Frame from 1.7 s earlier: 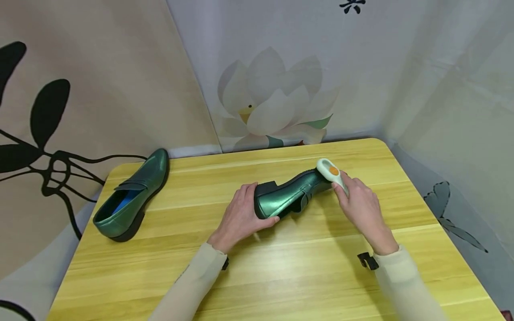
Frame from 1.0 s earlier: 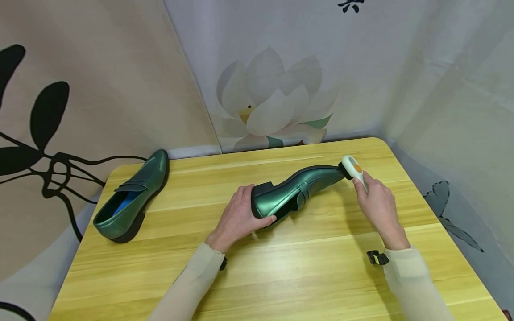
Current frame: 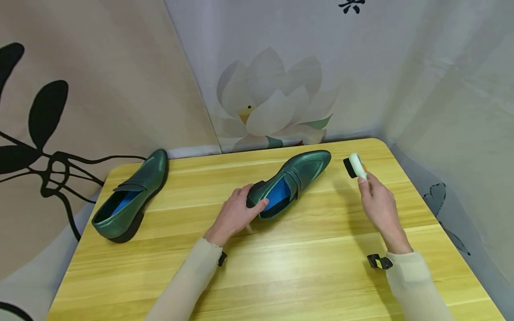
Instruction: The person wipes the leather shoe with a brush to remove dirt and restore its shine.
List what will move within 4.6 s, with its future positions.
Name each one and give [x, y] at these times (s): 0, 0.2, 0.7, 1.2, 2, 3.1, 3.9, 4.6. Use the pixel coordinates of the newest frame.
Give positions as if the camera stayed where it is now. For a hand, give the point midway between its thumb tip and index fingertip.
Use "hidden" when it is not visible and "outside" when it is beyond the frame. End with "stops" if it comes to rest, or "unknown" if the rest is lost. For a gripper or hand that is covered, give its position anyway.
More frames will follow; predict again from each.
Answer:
green leather loafer: [289, 182] [286, 180] [280, 179] [277, 182] [282, 177] [251, 173] [189, 181] [187, 179]
white and orange shoe brush: [357, 168] [356, 166] [352, 167] [348, 169] [342, 174] [337, 173] [330, 174] [330, 175]
left hand: [254, 192] [254, 190] [249, 190] [251, 179] [269, 183] [235, 183] [172, 191] [173, 187]
right hand: [356, 178] [354, 179] [352, 178] [349, 178] [343, 183] [338, 184] [331, 184] [332, 186]

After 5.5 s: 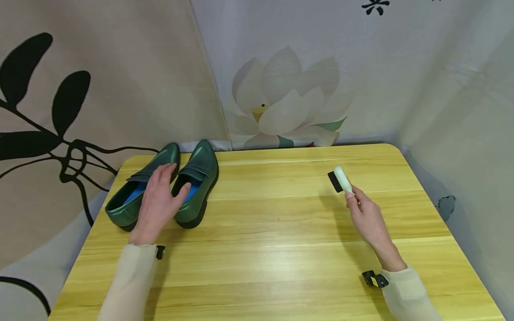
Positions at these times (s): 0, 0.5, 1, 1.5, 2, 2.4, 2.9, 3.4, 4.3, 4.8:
green leather loafer: [140, 185] [140, 185] [140, 185] [150, 182] [149, 180] [148, 174] [143, 163] [169, 154] [259, 177] [284, 192]
white and orange shoe brush: [341, 180] [340, 180] [342, 181] [344, 182] [343, 181] [340, 181] [342, 181] [343, 181] [356, 181] [357, 183]
left hand: [176, 173] [136, 178] [128, 186] [133, 191] [131, 194] [128, 189] [123, 181] [146, 169] [235, 180] [264, 192]
right hand: [341, 191] [342, 190] [343, 191] [345, 191] [344, 191] [342, 191] [343, 191] [345, 190] [358, 191] [359, 194]

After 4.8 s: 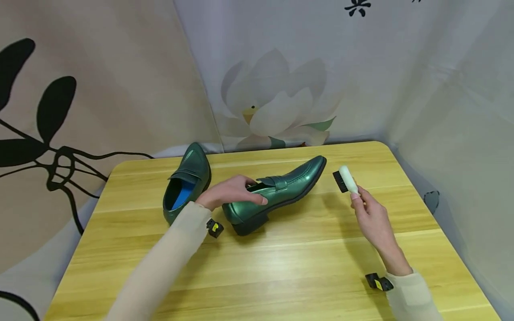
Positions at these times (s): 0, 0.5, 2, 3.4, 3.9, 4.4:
green leather loafer: [275, 192] [284, 197] [279, 191] [279, 191] [296, 199] [296, 198]
white and orange shoe brush: [346, 180] [343, 182] [319, 177] [318, 175] [332, 178] [331, 180]
left hand: [257, 192] [267, 196] [252, 188] [258, 184] [275, 190] [273, 189]
right hand: [348, 190] [345, 192] [320, 182] [319, 179] [333, 184] [332, 186]

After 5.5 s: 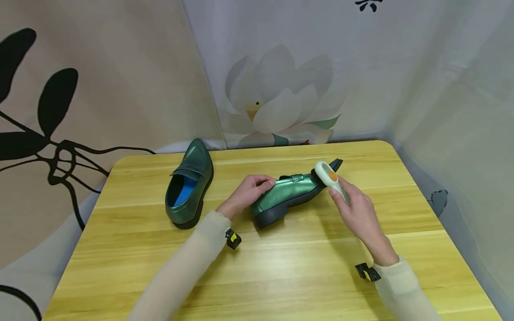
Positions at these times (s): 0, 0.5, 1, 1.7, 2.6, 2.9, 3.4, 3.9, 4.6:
white and orange shoe brush: [328, 177] [307, 190] [306, 193] [302, 193] [272, 221] [276, 205] [286, 199] [276, 215] [286, 216]
right hand: [329, 182] [307, 195] [306, 199] [304, 197] [278, 218] [278, 209] [288, 203] [281, 215] [291, 219]

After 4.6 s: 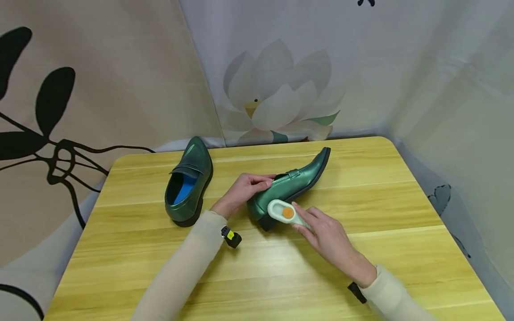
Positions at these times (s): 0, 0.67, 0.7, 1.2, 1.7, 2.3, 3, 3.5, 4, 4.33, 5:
white and orange shoe brush: [285, 213] [315, 190] [313, 191] [312, 192] [293, 206] [299, 200] [293, 204] [309, 180] [321, 168] [304, 188] [315, 187]
right hand: [290, 216] [314, 197] [312, 198] [313, 198] [299, 207] [303, 204] [300, 206] [311, 185] [321, 175] [309, 191] [318, 192]

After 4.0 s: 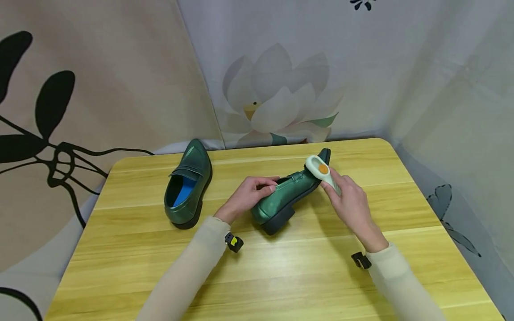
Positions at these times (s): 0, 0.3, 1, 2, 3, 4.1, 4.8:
white and orange shoe brush: [320, 169] [303, 189] [314, 188] [318, 188] [320, 177] [319, 175] [335, 155]
right hand: [320, 177] [308, 192] [317, 193] [321, 192] [322, 181] [321, 181] [335, 159]

